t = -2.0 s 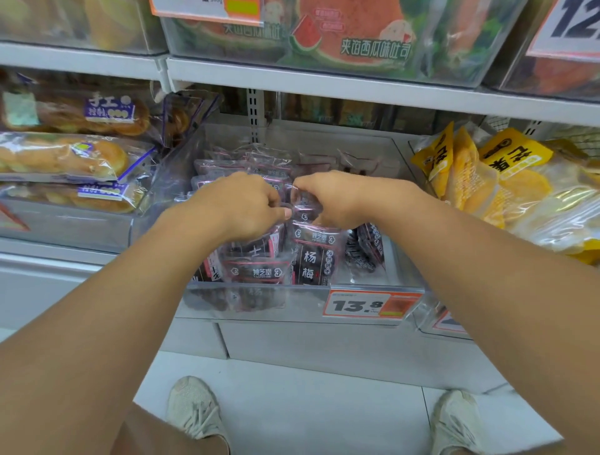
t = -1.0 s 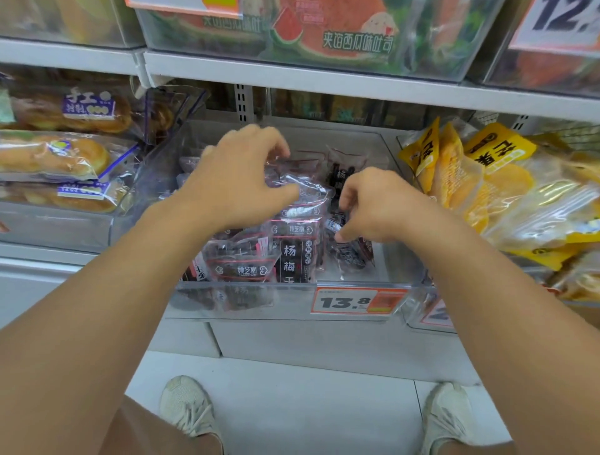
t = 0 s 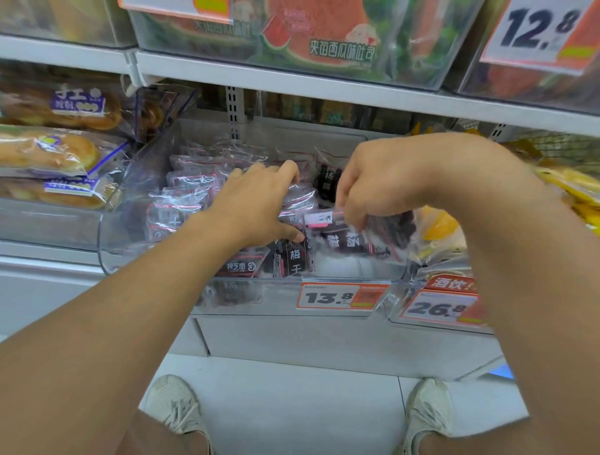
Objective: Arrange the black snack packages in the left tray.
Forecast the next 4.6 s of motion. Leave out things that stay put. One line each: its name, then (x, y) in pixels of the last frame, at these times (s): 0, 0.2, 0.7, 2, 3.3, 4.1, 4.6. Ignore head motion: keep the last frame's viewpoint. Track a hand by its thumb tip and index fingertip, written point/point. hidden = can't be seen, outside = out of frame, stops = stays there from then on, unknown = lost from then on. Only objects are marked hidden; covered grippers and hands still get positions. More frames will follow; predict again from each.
black snack packet with pink trim: (356, 239) (335, 260) (325, 262) (325, 268) stops
left hand: (303, 238)/(293, 179) (292, 228)/(297, 176) (284, 249)/(315, 185) (265, 202)/(253, 178) (231, 185)/(226, 185) (214, 217)/(209, 209) (202, 220)/(201, 210)
right hand: (349, 224)/(349, 221) (327, 255)/(308, 245) (325, 274)/(296, 247) (288, 206)/(307, 214) (288, 194)/(311, 187) (230, 215)/(237, 193) (227, 194)/(234, 198)

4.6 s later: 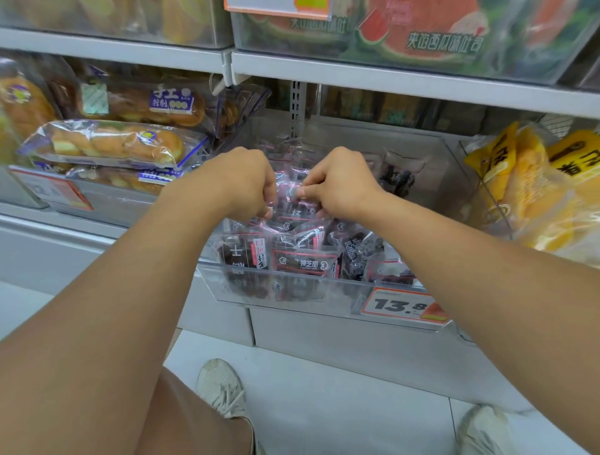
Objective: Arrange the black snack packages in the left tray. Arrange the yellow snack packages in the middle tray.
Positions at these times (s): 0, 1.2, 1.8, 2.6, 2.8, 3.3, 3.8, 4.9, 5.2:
black snack packet with pink trim: (392, 274) (395, 268) (363, 274) stops
black snack packet with pink trim: (356, 250) (359, 244) (372, 243) (367, 238) (361, 235) (367, 237) stops
small black snack packet: (402, 238) (402, 238) (402, 238) (402, 238) (402, 238) (402, 238) hidden (396, 199) (398, 199)
left hand: (271, 216)/(271, 205) (370, 255)/(357, 216) (393, 233)/(364, 225) (395, 223)/(374, 193) (351, 201)/(349, 201) (354, 201)/(356, 205) (393, 225)/(375, 175) (376, 211)/(369, 198) (373, 208)/(377, 196)
right hand: (296, 191)/(302, 195) (375, 228)/(404, 237) (377, 193)/(397, 232) (379, 217)/(383, 219) (381, 229)/(380, 228) (363, 207)/(352, 195) (388, 264)/(387, 237) (401, 177)/(410, 146) (394, 179)/(392, 159)

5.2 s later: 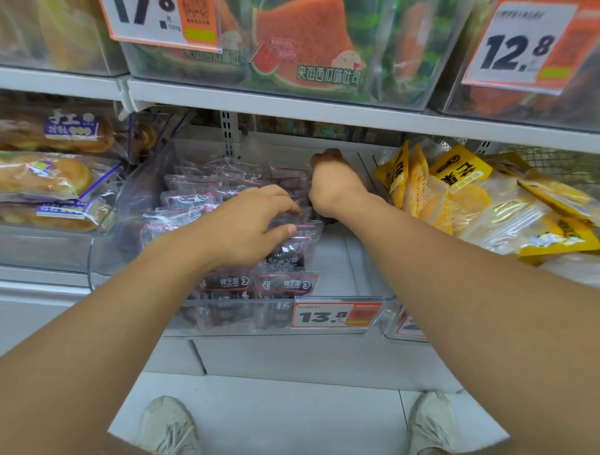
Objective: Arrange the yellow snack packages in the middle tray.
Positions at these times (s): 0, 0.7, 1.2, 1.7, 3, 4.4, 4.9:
small black snack packet: (324, 212) (326, 196) stops
bunch of yellow dried mango packets: (433, 188) (465, 203) (471, 195) (519, 195) (206, 184) (196, 191) (196, 191)
small bunch of yellow dried mango packets: hidden hidden hidden hidden (425, 203) (430, 195) (438, 193)
left hand: (293, 224)/(299, 212) (512, 269)/(419, 158) (470, 238)/(454, 166) (479, 244)/(499, 166) (210, 234)/(211, 164) (427, 183)/(421, 185) (432, 185)/(441, 192)
right hand: (316, 194)/(314, 175) (471, 213)/(504, 200) (469, 212)/(468, 188) (508, 220)/(499, 182) (206, 199)/(216, 178) (448, 242)/(463, 211) (422, 239)/(461, 137)

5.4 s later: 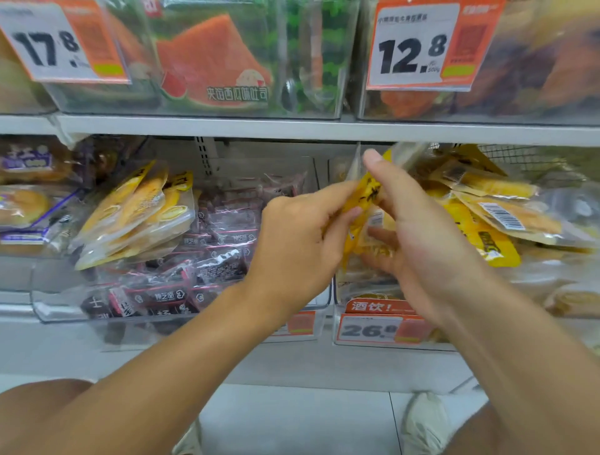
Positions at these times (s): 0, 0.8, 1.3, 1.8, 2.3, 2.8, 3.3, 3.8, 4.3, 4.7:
small bunch of yellow dried mango packets: (364, 202) (156, 186) (178, 221) (191, 220) (191, 220) (209, 226) (205, 239) (195, 244) (182, 239) (197, 248)
yellow dried mango packets with barcodes: hidden hidden hidden hidden (297, 273) (284, 262) (275, 224) (256, 219) (227, 219) (220, 217)
left hand: (351, 202)/(368, 180) (149, 195)/(135, 193) (184, 217)/(127, 240) (315, 206)/(311, 197) (316, 229)/(314, 204) (270, 249)/(267, 224) (231, 237)/(226, 224) (205, 230)/(201, 202) (244, 267)/(239, 222) (238, 266)/(232, 217)
right hand: (360, 156)/(344, 170) (158, 260)/(169, 170) (183, 266)/(191, 194) (320, 257)/(323, 207) (343, 234)/(324, 209) (271, 284)/(280, 242) (285, 210)/(273, 207) (271, 195)/(274, 196) (242, 210)/(249, 213) (282, 239)/(281, 238)

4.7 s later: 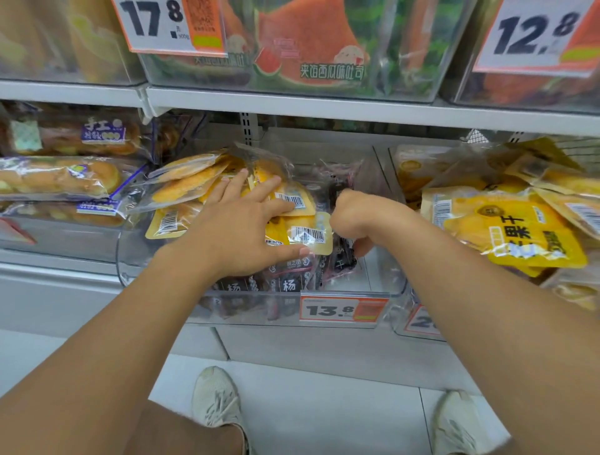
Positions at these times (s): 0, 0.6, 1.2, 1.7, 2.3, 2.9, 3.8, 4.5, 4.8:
small bunch of yellow dried mango packets: (267, 228) (273, 227) (279, 224) (277, 225) (289, 222) (321, 217) stops
yellow dried mango packets with barcodes: (286, 199) (284, 189) (276, 189) (278, 186) (279, 181) stops
yellow dried mango packet: (502, 228) (502, 228) (502, 228) (502, 228) (502, 228) (467, 230) (454, 178) (397, 170) (403, 164)
yellow dried mango packet: hidden hidden hidden hidden hidden hidden (469, 209) (478, 216) (497, 198)
left hand: (311, 248)/(296, 201) (312, 271)/(295, 187) (311, 252)/(288, 189) (309, 245)/(290, 188) (328, 232)/(303, 189) (474, 237)/(445, 197) (448, 167)/(455, 163) (412, 172)/(432, 160) (450, 162)/(453, 156)
right hand: (344, 225)/(340, 225) (317, 242)/(296, 241) (316, 256)/(298, 260) (307, 216)/(301, 216) (330, 205)/(328, 215) (482, 249)/(471, 193) (500, 188)/(494, 164) (512, 227)/(466, 198) (513, 195)/(524, 175)

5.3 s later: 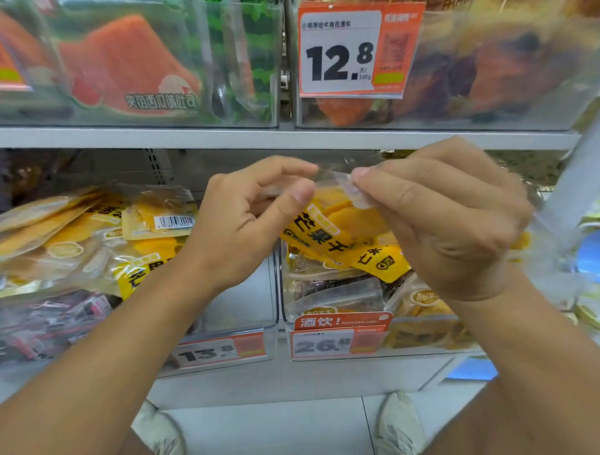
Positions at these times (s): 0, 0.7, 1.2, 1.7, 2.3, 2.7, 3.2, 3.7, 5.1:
yellow dried mango packet: (305, 202) (298, 185) (306, 181) (303, 179) (299, 192) (298, 207) (289, 216) (313, 231) (319, 220)
yellow dried mango packet: (333, 218) (307, 188) (313, 183) (309, 181) (303, 194) (304, 210) (298, 216) (323, 232) (327, 220)
yellow dried mango packet: (377, 258) (382, 248) (353, 231) (448, 169) (402, 187) (322, 232) (324, 243) (354, 237) (340, 222)
left hand: (320, 187)/(319, 174) (286, 189)/(280, 162) (291, 183)/(303, 183) (280, 172)/(294, 158) (269, 162)/(295, 159) (296, 178)/(308, 175) (324, 205)/(319, 193) (346, 228)/(319, 188) (339, 242)/(318, 186)
right hand: (374, 162)/(372, 161) (372, 278)/(359, 245) (379, 174)/(382, 195) (560, 122)/(548, 142) (414, 185)/(419, 189) (340, 227)/(337, 227) (328, 241)/(343, 193) (368, 240)/(378, 188) (347, 224)/(329, 207)

